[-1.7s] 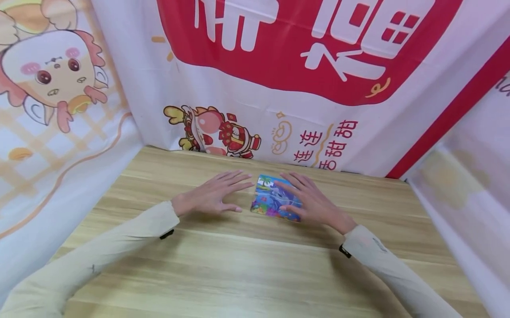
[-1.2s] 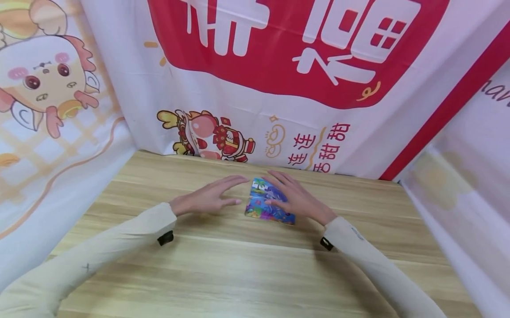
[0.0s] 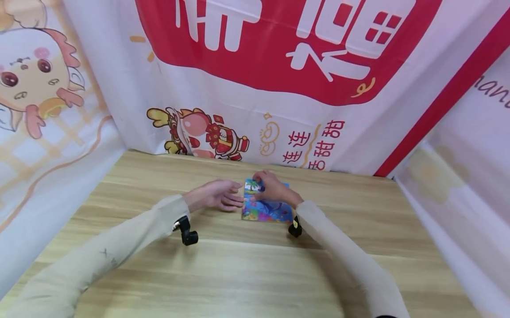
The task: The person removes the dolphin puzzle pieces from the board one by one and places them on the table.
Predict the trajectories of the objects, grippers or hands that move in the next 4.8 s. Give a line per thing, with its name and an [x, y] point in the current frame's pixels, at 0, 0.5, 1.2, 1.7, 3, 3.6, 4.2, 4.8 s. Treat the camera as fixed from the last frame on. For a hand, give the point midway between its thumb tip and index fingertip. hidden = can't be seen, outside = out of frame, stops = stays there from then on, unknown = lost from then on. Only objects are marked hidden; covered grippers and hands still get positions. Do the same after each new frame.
white and green corner puzzle piece: [252, 185] [249, 184] [247, 183] [247, 183] [292, 189] stops
right hand: [249, 188] [246, 188] [244, 186] [245, 179] [289, 182] [286, 183] [284, 184] [275, 176]

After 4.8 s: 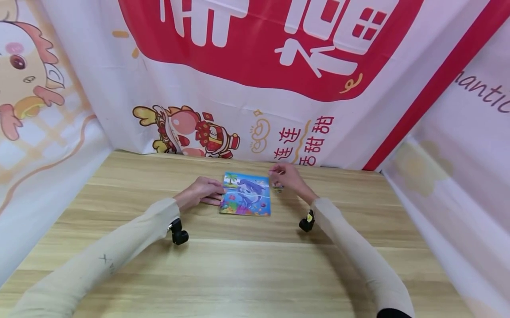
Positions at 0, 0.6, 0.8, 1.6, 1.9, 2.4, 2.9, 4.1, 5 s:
blue and purple dolphin-back puzzle piece: [247, 181] [247, 181] [247, 181] [244, 181] [245, 181] [246, 179] [246, 179] [257, 168] [294, 178]
right hand: [265, 173] [243, 179] [238, 183] [238, 184] [239, 183] [241, 179] [243, 179] [256, 169] [293, 175]

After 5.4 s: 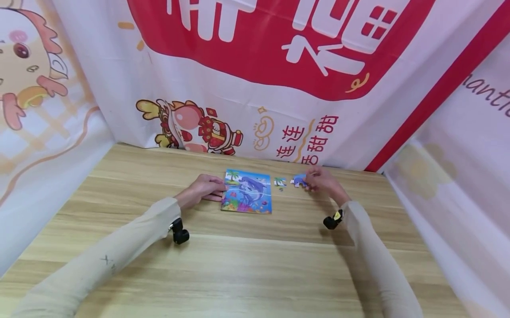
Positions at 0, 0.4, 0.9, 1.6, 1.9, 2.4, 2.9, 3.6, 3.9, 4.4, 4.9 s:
right hand: [301, 178] [299, 181] [298, 180] [287, 175] [277, 174] [259, 177] [251, 183] [252, 184] [251, 182] [255, 177] [256, 174]

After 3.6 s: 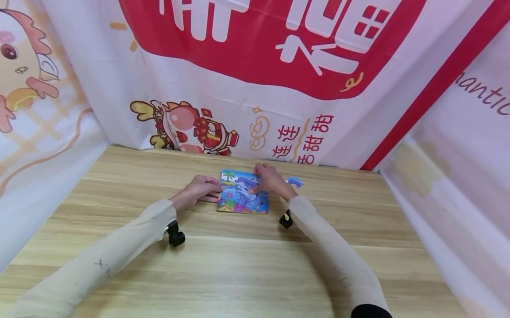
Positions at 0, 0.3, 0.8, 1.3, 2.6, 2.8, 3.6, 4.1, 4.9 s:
blue corner puzzle piece: [257, 180] [256, 179] [257, 177] [258, 173] [297, 171] [303, 173] [312, 182] stops
right hand: [248, 184] [247, 182] [251, 177] [252, 174] [293, 171] [300, 173] [312, 181] [310, 182] [304, 177]

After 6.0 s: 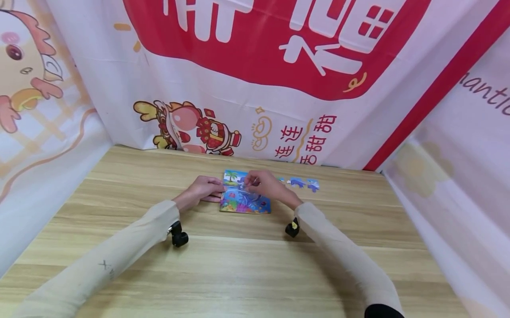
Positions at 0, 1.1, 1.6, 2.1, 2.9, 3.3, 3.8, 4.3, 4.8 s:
light blue edge puzzle piece: [230, 191] [230, 190] [230, 187] [240, 184] [276, 188] [283, 193] [280, 197] stops
right hand: [242, 187] [227, 189] [229, 185] [239, 179] [273, 184] [282, 190] [281, 194] stops

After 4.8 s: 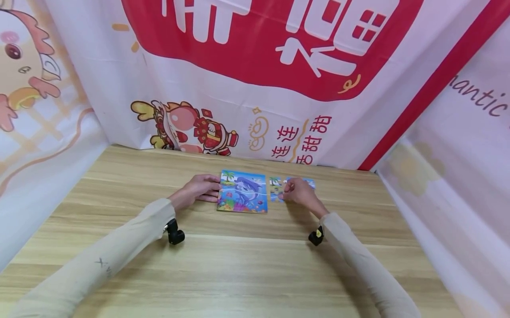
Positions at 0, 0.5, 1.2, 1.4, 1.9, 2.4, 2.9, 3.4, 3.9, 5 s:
purple and white dolphin-body puzzle piece: [243, 192] [243, 192] [243, 192] [243, 192] [241, 188] [241, 187] [242, 185] [243, 185] [249, 185] [289, 188]
right hand: [279, 194] [270, 191] [239, 188] [235, 189] [235, 188] [236, 187] [240, 184] [241, 182] [245, 178] [287, 184]

